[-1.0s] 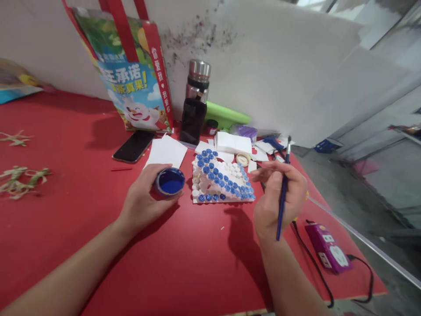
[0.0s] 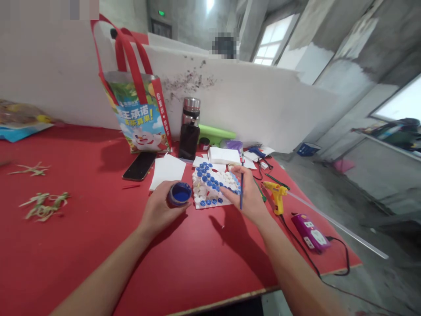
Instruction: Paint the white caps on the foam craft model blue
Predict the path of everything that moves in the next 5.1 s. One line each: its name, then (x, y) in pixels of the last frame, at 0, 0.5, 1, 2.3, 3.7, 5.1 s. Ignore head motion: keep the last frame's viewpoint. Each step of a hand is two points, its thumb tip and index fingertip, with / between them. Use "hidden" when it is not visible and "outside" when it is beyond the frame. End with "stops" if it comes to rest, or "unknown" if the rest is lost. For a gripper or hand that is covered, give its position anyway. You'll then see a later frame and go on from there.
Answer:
small jar of blue paint: (179, 195) (176, 192) (173, 189) (169, 188) (178, 195) (214, 223)
blue paintbrush: (242, 184) (219, 175) (216, 181) (234, 203) (279, 175) (254, 176)
foam craft model with blue and white caps: (214, 185) (212, 185) (210, 189) (206, 196) (210, 187) (210, 187)
left hand: (189, 200)/(184, 187) (187, 197)/(179, 182) (185, 194)/(175, 181) (183, 190)/(172, 180) (192, 200)/(182, 186) (224, 234)/(219, 211)
right hand: (222, 188)/(232, 170) (203, 189)/(213, 163) (209, 196)/(210, 170) (212, 212)/(227, 192) (262, 166)/(252, 167) (244, 176)/(245, 193)

